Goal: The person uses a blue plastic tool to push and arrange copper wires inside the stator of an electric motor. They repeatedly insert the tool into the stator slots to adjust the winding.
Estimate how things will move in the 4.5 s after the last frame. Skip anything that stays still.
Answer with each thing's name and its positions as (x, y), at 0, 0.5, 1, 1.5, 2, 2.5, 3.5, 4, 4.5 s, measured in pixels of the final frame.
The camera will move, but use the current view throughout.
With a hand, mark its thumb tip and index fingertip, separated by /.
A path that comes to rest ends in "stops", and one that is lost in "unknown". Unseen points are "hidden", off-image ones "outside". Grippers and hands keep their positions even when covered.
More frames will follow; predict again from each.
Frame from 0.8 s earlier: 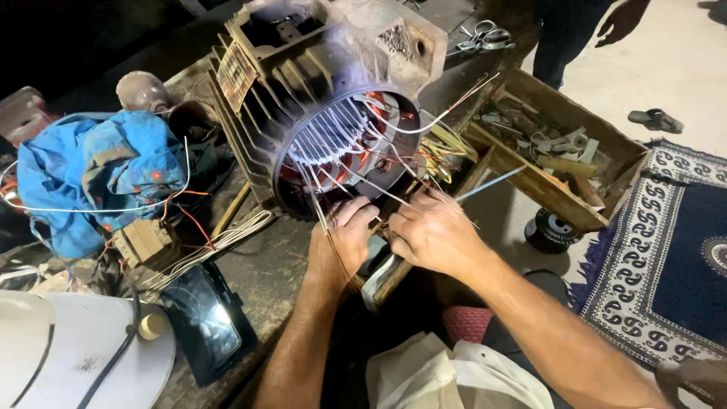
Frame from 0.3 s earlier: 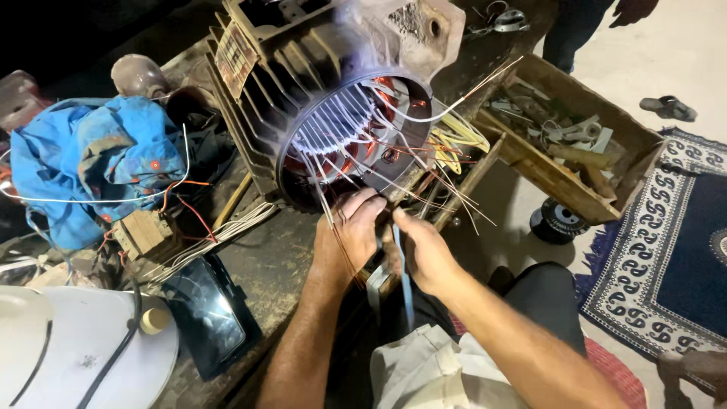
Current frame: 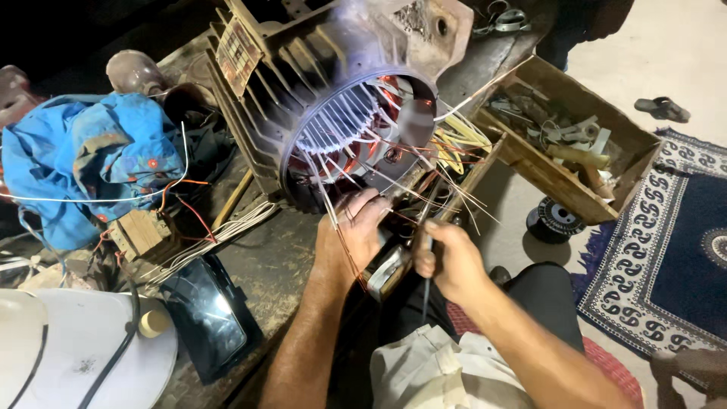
blue flat blade tool: (427, 284) (490, 186) (446, 224) (453, 273) (489, 297) (459, 292) (494, 309) (465, 311) (496, 307)
copper winding lead wire: (400, 216) (384, 218) (393, 220) (385, 223) (392, 224) (390, 221) (404, 210) (388, 211) (401, 216)
left hand: (371, 216)/(384, 201) (372, 222)/(384, 203) (369, 223)/(387, 198) (371, 220)/(384, 204) (366, 226)/(385, 206) (372, 222)/(383, 203) (383, 210)/(389, 196) (378, 215)/(379, 210) (376, 221)/(377, 216)
right hand: (430, 225)/(428, 244) (397, 229)/(405, 214) (446, 236)/(440, 219) (393, 217)/(386, 213) (433, 238)/(434, 210) (410, 241)/(405, 239) (457, 252)/(449, 243) (402, 233)/(404, 210) (447, 235)/(437, 227)

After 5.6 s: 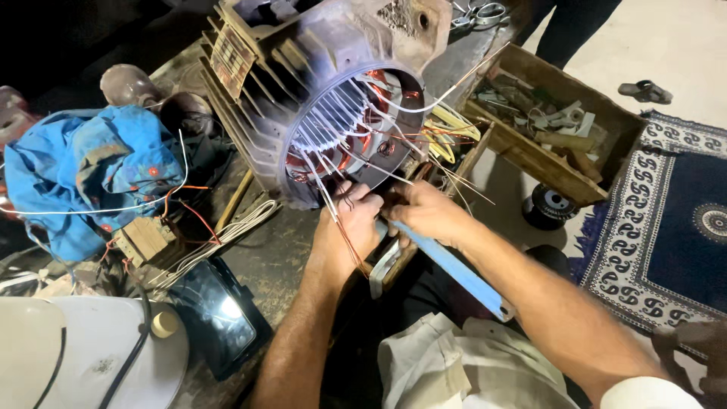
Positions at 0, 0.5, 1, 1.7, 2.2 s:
blue flat blade tool: (451, 266) hidden hidden hidden (434, 207)
copper winding lead wire: (383, 210) (402, 196) (387, 201) (383, 201) (400, 210)
left hand: (368, 220)/(374, 212) (379, 205)/(381, 196) (377, 204)/(379, 198) (372, 209)/(378, 201) (370, 212)/(382, 199)
right hand: (393, 215)/(384, 209) (440, 232)/(438, 211) (412, 213)/(405, 192) (393, 204)/(393, 214) (421, 223)/(427, 215)

